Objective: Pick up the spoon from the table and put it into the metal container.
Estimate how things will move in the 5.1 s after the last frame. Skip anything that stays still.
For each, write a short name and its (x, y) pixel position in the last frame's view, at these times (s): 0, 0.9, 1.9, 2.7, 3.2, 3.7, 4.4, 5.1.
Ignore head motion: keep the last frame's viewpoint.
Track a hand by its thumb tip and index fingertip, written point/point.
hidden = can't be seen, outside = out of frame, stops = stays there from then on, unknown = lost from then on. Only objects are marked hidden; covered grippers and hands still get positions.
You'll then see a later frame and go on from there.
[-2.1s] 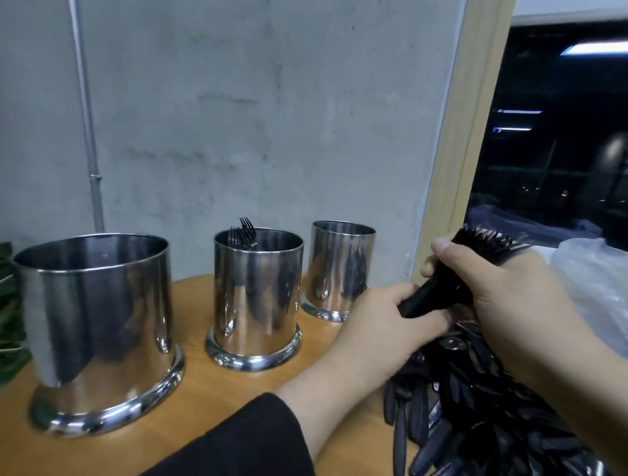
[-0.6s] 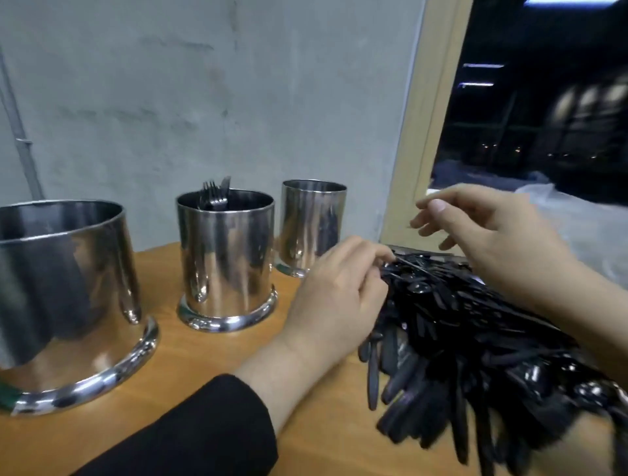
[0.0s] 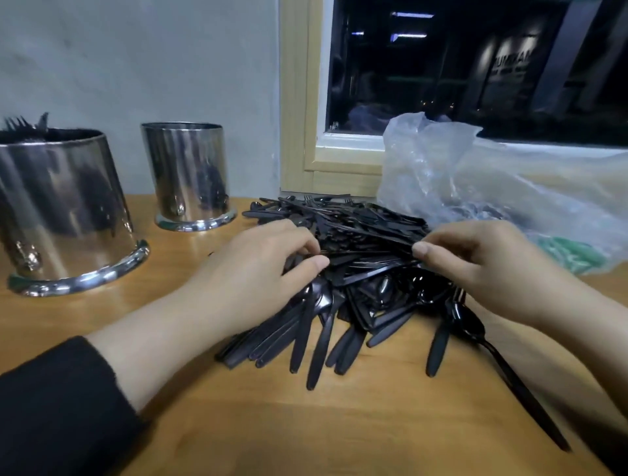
black plastic spoon: (500, 363) (504, 316) (393, 236) (380, 199) (402, 229) (385, 221) (369, 190) (365, 200)
black plastic spoon: hidden hidden (408, 310) (424, 268) (403, 257) (395, 221) (375, 210) (374, 207)
black plastic spoon: hidden hidden hidden hidden hidden hidden (373, 320) (412, 265)
left hand: (327, 253)/(322, 255) (420, 266)/(398, 288) (370, 242)/(381, 262) (363, 222)/(374, 242) (378, 242)/(403, 247) (384, 240)/(364, 271) (364, 214)/(357, 256) (364, 222)/(355, 256)
right hand: (416, 245)/(417, 264) (463, 257)/(478, 266) (426, 290)/(450, 294) (450, 228)/(456, 238) (437, 218)/(440, 230) (421, 222)/(423, 232) (379, 291)/(382, 273) (441, 228)/(445, 233)

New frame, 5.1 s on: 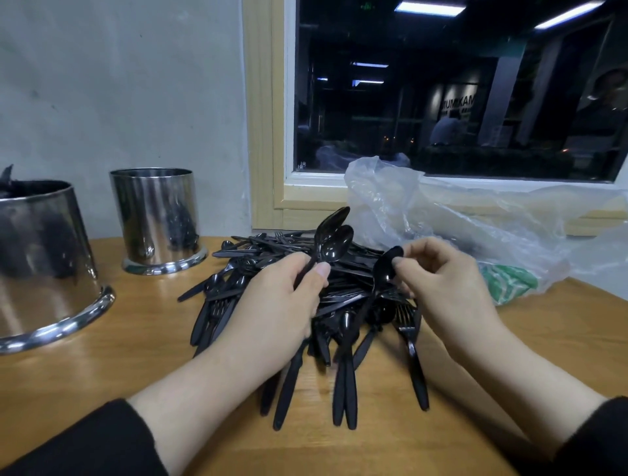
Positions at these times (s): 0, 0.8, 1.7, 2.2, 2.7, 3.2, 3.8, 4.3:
black plastic spoon: (319, 245) (317, 253) (313, 250) (329, 264) (335, 265) (311, 252) (307, 248) (298, 245)
black plastic spoon: (371, 297) (333, 253) hidden hidden hidden hidden hidden hidden
black plastic spoon: (349, 368) (346, 366) (425, 345) (391, 316) (356, 299) hidden hidden hidden
black plastic spoon: (341, 373) (341, 373) (341, 373) (341, 373) (341, 373) (379, 370) (380, 323) (374, 263)
black plastic fork: hidden hidden hidden hidden hidden (349, 344) (372, 321) (382, 273)
left hand: (324, 262)/(318, 293) (327, 269)/(331, 297) (323, 265)/(323, 291) (342, 281)/(349, 304) (351, 285)/(363, 307) (329, 267)/(327, 292) (324, 263)/(323, 286) (316, 256)/(327, 279)
right hand: (394, 262)/(397, 267) (339, 326)/(342, 299) (382, 299)/(367, 282) (373, 273)/(366, 270) (380, 261)/(380, 264) (365, 369)/(390, 354) (386, 332)/(394, 335) (403, 269)/(406, 286)

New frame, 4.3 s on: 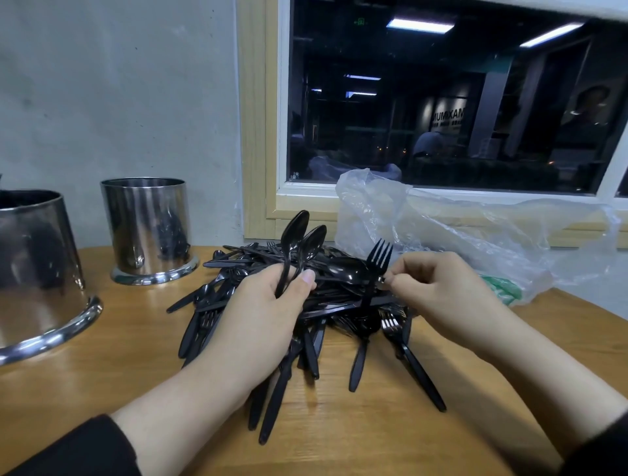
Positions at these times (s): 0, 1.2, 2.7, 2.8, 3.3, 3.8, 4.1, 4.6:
black plastic spoon: (363, 275) (328, 293) hidden hidden hidden hidden hidden hidden
black plastic fork: (371, 285) (341, 430) (341, 430) (341, 430) (341, 430) (338, 401) (351, 363) (355, 293)
black plastic fork: (412, 360) (412, 360) (400, 319) (378, 312) (326, 293) (321, 282) (316, 271) (353, 274)
bunch of black plastic spoons: hidden hidden (309, 282) (317, 285) (301, 265) (290, 264) (286, 262) (315, 277)
left hand: (306, 267)/(316, 290) (322, 274)/(336, 287) (333, 284)/(340, 323) (343, 288)/(350, 324) (319, 283)/(320, 298) (307, 276)/(314, 289) (303, 270)/(308, 286) (325, 288)/(333, 294)
right hand: (390, 280)/(393, 297) (331, 307)/(331, 314) (385, 297)/(398, 308) (370, 293)/(378, 302) (359, 378)/(373, 375) outside (352, 361)/(356, 359) (385, 266)/(385, 270)

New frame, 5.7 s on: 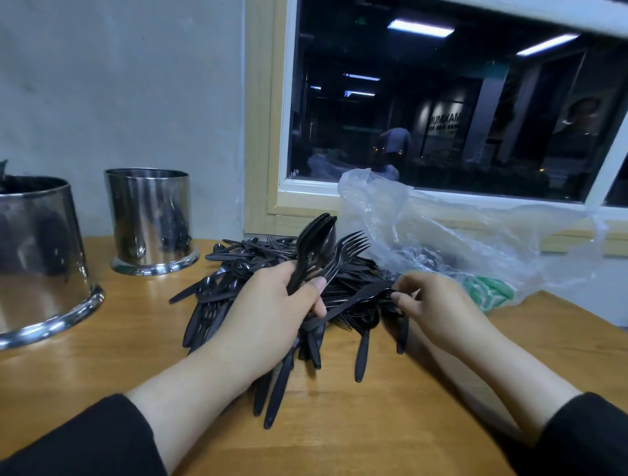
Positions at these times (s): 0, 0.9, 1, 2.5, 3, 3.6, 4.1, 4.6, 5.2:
black plastic fork: (402, 314) (369, 289) (368, 294) hidden hidden hidden hidden hidden hidden
black plastic fork: hidden (407, 326) (407, 326) (422, 328) (394, 286) (371, 288) (363, 285) hidden hidden
black plastic fork: hidden hidden hidden hidden hidden hidden hidden (375, 308) (383, 284)
bunch of black plastic spoons: (304, 263) (323, 274) (326, 274) (318, 273) (314, 272) (316, 273) (333, 285) (322, 278) (314, 270)
bunch of black plastic forks: (334, 267) (359, 275) (362, 276) (353, 269) (345, 267) (350, 263) (360, 282) (352, 273) (344, 261)
left hand: (320, 273)/(322, 304) (341, 292)/(348, 296) (346, 295)/(354, 302) (331, 290)/(342, 300) (325, 287)/(337, 293) (334, 291)/(346, 300) (338, 302)/(336, 328) (329, 293)/(331, 319) (325, 282)/(328, 313)
right hand: (393, 294)/(394, 296) (402, 246)/(406, 253) (400, 247)/(406, 253) (415, 330)/(409, 306) (392, 282)/(381, 301) (369, 284)/(367, 303) (385, 266)/(385, 300) (387, 319)/(383, 291) (411, 280)/(400, 276)

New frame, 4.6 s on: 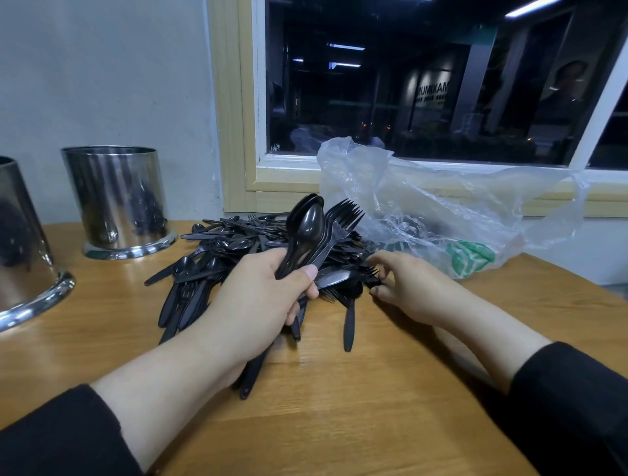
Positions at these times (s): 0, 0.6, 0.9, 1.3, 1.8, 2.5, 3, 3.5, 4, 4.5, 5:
black plastic fork: (358, 278) (364, 253) (347, 258) (343, 259) (337, 283) (329, 275) (340, 248) (341, 241) (339, 243) hidden hidden
bunch of black plastic spoons: (297, 247) (288, 239) (271, 221) (298, 242) (306, 250) (299, 255) (281, 225) (299, 241) (296, 242) (289, 243) (168, 176)
bunch of black plastic forks: (329, 240) (319, 229) (300, 209) (333, 238) (343, 248) (331, 244) (308, 186) (331, 225) (327, 229) (329, 236) (235, 171)
left hand: (305, 263)/(309, 289) (301, 252)/(304, 283) (283, 234)/(290, 262) (311, 263)/(317, 279) (335, 281)/(334, 290) (329, 279)/(336, 284) (289, 238)/(286, 263) (300, 256)/(305, 271) (314, 261)/(314, 282) (311, 268)/(333, 279) (185, 177)/(202, 209)
right hand: (370, 288)/(366, 260) (392, 247)/(381, 244) (399, 236)/(382, 231) (385, 234)/(368, 227) (379, 240)/(363, 232) (378, 232)/(357, 223) (386, 215)/(379, 215) (369, 225)/(362, 225) (387, 200)/(372, 212) (340, 211)/(324, 218) (207, 102)/(223, 128)

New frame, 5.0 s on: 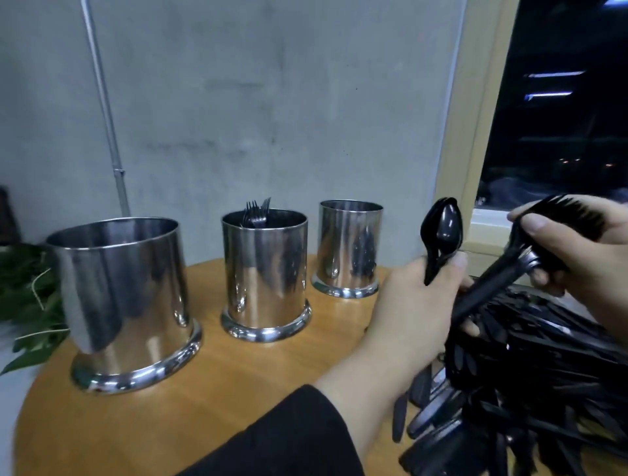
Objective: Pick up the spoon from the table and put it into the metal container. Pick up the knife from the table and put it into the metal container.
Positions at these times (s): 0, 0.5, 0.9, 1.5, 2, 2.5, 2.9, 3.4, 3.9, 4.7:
bunch of black plastic spoons: (438, 250) (188, 192) (141, 203) (129, 188) (121, 210) hidden hidden hidden hidden hidden
bunch of black plastic forks: (520, 257) (297, 156) (259, 211) stops
left hand: (457, 255)/(466, 288) (221, 193)/(228, 236) (171, 218)/(169, 249) (145, 205)/(136, 238) (45, 253)/(63, 218) (21, 267)/(76, 248) (344, 298)/(366, 286) (509, 314)/(495, 300) (556, 368)/(528, 351) (515, 329)/(523, 351)
right hand: (545, 199)/(511, 210) (288, 121)/(290, 130) (234, 166)/(261, 179) (100, 167)/(121, 156) (90, 203)/(110, 192) (125, 164)/(142, 183) (464, 279)/(462, 303) (579, 376)/(556, 368) (573, 390)/(546, 361) outside/(614, 335)

